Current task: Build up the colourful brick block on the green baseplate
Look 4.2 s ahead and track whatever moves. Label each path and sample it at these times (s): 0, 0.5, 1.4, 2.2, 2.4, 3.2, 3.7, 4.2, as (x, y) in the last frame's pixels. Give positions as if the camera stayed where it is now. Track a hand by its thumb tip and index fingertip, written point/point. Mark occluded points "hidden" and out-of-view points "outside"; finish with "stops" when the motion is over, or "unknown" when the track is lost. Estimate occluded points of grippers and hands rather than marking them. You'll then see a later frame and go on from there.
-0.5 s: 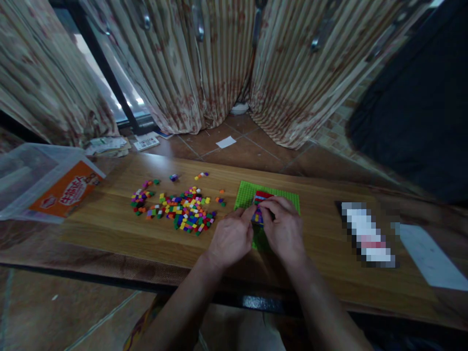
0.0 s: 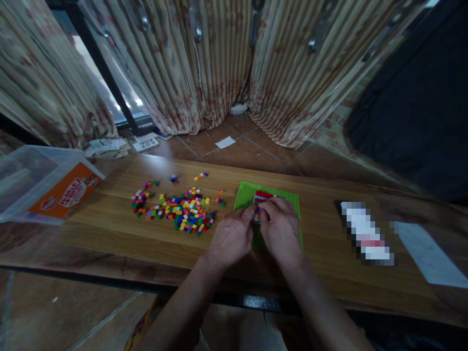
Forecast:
green baseplate: (268, 214) (266, 215) (258, 220) stops
colourful brick block: (263, 205) (264, 209) (257, 213) stops
left hand: (248, 227)/(257, 208) (239, 216)/(248, 210) (244, 213)/(248, 197) (245, 209)/(245, 201) (246, 209)/(246, 202) (232, 197)/(235, 196) (217, 215)/(224, 212) (228, 214)/(235, 216)
right hand: (263, 209)/(255, 209) (275, 205)/(273, 198) (265, 206)/(267, 196) (265, 206)/(267, 196) (265, 206)/(267, 196) (258, 219)/(265, 193) (266, 211)/(268, 195) (266, 211)/(268, 194)

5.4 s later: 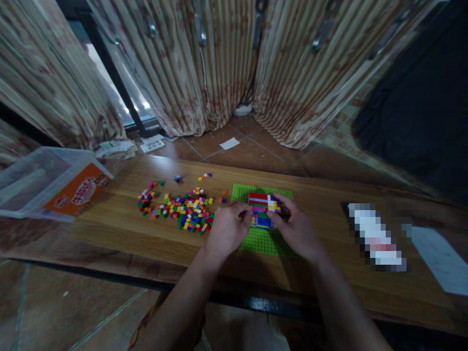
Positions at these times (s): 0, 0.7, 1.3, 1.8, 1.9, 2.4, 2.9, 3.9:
small orange brick: (224, 192) (224, 192) (224, 192) hidden hidden hidden (251, 210) (252, 210)
left hand: (251, 212)/(256, 215) (252, 211)/(252, 210) (215, 191)/(220, 187) (220, 195)/(224, 195) (217, 197)/(222, 195) (233, 201)/(239, 201) (249, 216)/(253, 214) (256, 216)/(251, 218)

